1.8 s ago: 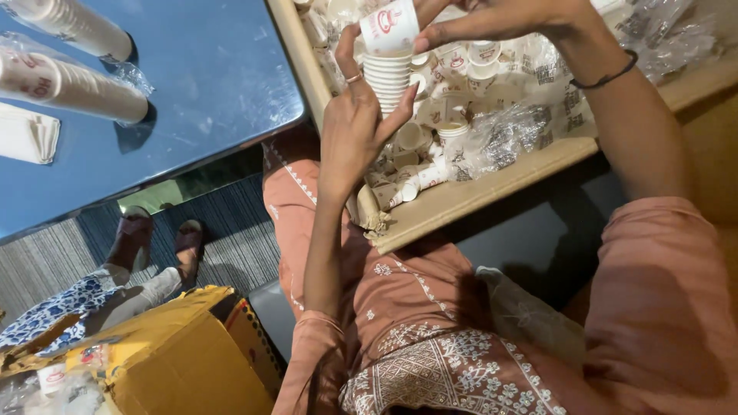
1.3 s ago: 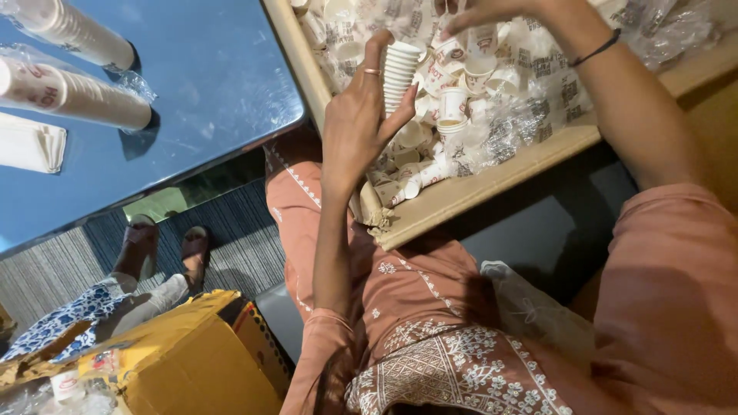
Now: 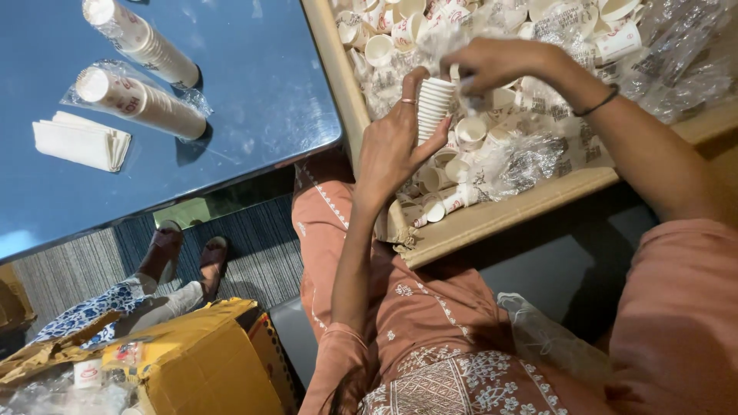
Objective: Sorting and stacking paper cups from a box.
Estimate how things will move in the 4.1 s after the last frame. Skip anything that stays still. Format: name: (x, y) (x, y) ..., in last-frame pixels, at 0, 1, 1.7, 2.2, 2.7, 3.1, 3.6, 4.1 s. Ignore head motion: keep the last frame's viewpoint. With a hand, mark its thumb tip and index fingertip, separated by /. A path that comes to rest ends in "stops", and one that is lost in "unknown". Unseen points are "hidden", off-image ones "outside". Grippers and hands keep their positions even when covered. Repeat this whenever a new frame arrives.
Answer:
tall stack of paper cups: (434, 110) (439, 110) (415, 91) (424, 99) (429, 108) (437, 108) (418, 97) (429, 97)
white paper cup: hidden hidden hidden hidden hidden (507, 89) (436, 35) hidden
left hand: (449, 118)/(419, 70) (449, 131)/(428, 61) (436, 104)/(384, 49) (441, 114)/(398, 53) (441, 122)/(405, 59) (438, 142)/(425, 68) (433, 120)/(370, 59) (442, 122)/(405, 60)
right hand: (465, 90)/(460, 81) (442, 134)/(439, 125) (426, 69)/(430, 57) (441, 116)/(441, 105) (453, 46)/(456, 31) (464, 81)/(454, 87) (464, 19)/(452, 30) (438, 123)/(428, 117)

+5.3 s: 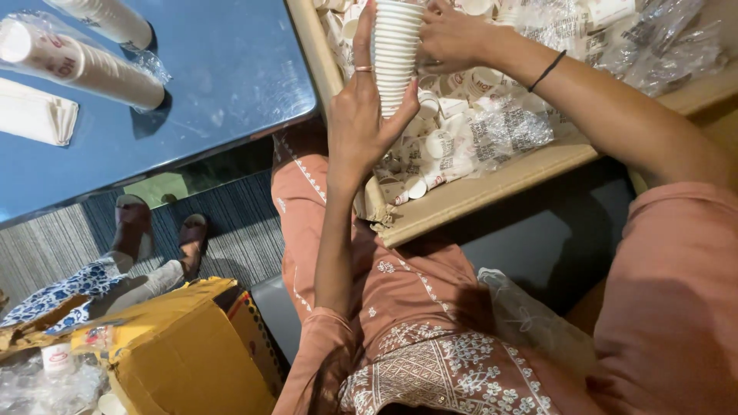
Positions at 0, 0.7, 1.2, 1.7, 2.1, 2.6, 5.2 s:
left hand: (413, 81)/(356, 15) (417, 94)/(368, 20) (422, 102)/(373, 30) (405, 84)/(365, 37) (410, 88)/(371, 44) (410, 95)/(376, 51) (421, 13)/(413, 10)
right hand: (423, 66)/(422, 54) (426, 3)/(418, 15) (425, 6)/(392, 41) (416, 81)/(412, 75) (426, 100)/(430, 90) outside unknown

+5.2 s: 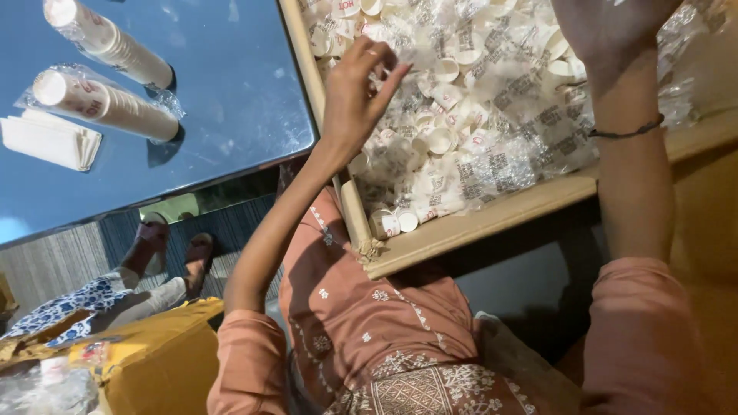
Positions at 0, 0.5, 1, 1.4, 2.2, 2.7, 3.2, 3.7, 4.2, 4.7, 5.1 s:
tall stack of paper cups: hidden (544, 153) (465, 253) (438, 254) (436, 253) (436, 234) (438, 226) (433, 215) (410, 213) (410, 227) (406, 173)
clear plastic sleeve: (406, 63) (371, 139) (366, 165) (365, 176) (379, 168) (379, 162) (401, 165) (412, 180) (409, 197) (416, 218) (408, 180)
left hand: (405, 67)/(398, 64) (338, 101)/(337, 115) (353, 137)/(345, 141) (374, 179)/(363, 186) (417, 199)/(407, 206) (427, 208)/(420, 208) (427, 226)/(438, 206) (425, 225)/(416, 237) (415, 196)/(418, 178) (418, 215)/(423, 190) (438, 250)/(447, 216)

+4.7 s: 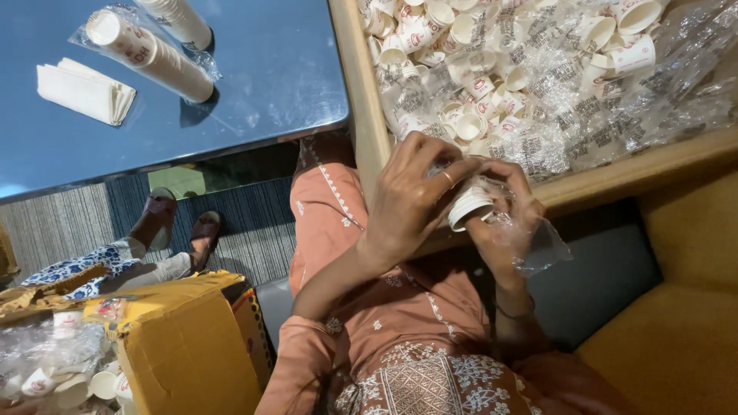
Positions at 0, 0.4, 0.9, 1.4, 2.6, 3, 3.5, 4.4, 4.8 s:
tall stack of paper cups: (464, 194) (471, 133) (483, 140) (465, 132) (273, 54) (208, 15) stops
clear plastic sleeve: (470, 184) (471, 141) (483, 149) (467, 143) (281, 59) (211, 19) stops
left hand: (465, 187)/(475, 160) (482, 224)/(499, 188) (491, 225)/(503, 199) (474, 173)/(486, 123) (347, 97)/(282, 63) (256, 48)/(191, 28) (377, 109)/(380, 127) (428, 148)/(432, 146) (453, 178)/(441, 158)
right hand: (462, 197)/(479, 164) (481, 182)/(511, 156) (489, 158)/(495, 111) (475, 180)/(480, 118) (413, 127)/(406, 65) (416, 189)/(390, 161) (449, 183)/(417, 155) (518, 47)/(523, 45) (432, 150)/(410, 139)

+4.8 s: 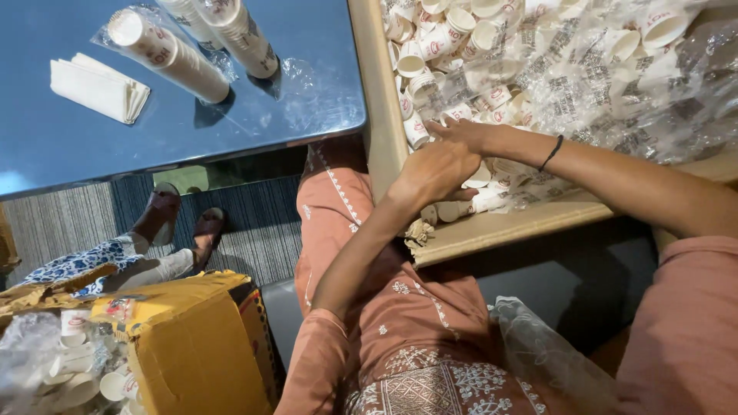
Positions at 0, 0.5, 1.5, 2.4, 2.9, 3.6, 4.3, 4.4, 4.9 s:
short stack of paper cups: hidden (450, 98) (456, 127) (451, 76) (456, 102) (457, 111) (449, 108) stops
few nested paper cups: hidden hidden hidden hidden hidden hidden (466, 40) (441, 58) hidden
left hand: (471, 192)/(459, 172) (443, 132)/(457, 69) (459, 148)/(458, 107) (461, 97)/(428, 41) (473, 118)/(453, 69) (477, 121)/(449, 75) (466, 115)/(428, 53) (467, 111)/(430, 46) (464, 121)/(466, 74)
right hand: (445, 160)/(422, 148) (450, 114)/(451, 86) (447, 129)/(448, 106) (451, 88)/(435, 46) (460, 134)/(453, 123) (464, 149)/(469, 146) (480, 58)/(480, 55) (455, 85)/(445, 77) (489, 142)/(487, 123)

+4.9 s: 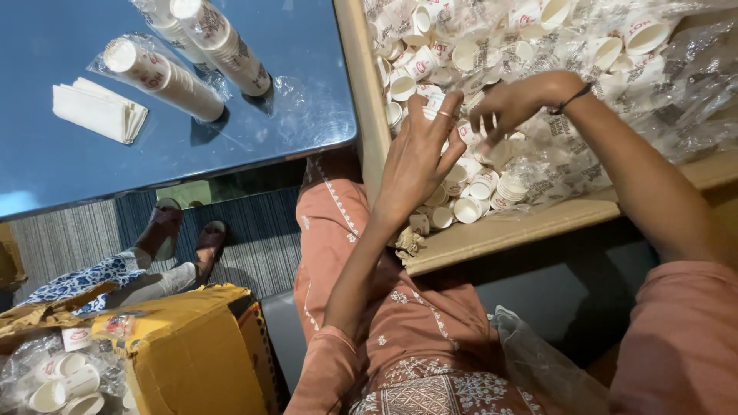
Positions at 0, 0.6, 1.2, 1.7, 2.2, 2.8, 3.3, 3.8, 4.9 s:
short stack of paper cups: (442, 119) (451, 128) (449, 120) (458, 134) (458, 140) (468, 135) (464, 131) (466, 119) (467, 136)
white paper cup: hidden hidden hidden hidden hidden hidden (514, 82) (473, 98) hidden
left hand: (457, 136)/(457, 90) (468, 132)/(456, 102) (474, 132)/(426, 72) (476, 139)/(460, 106) (478, 139)/(453, 107) (496, 141)/(466, 67) (483, 138)/(455, 94) (485, 124)/(450, 59) (483, 139)/(463, 98)
right hand: (483, 153)/(482, 134) (475, 143)/(479, 135) (477, 103)/(458, 76) (478, 162)/(493, 155) (502, 196)/(482, 174) (503, 142)/(479, 122) (516, 113)/(489, 89) (477, 111)/(464, 89) (452, 197)/(449, 187)

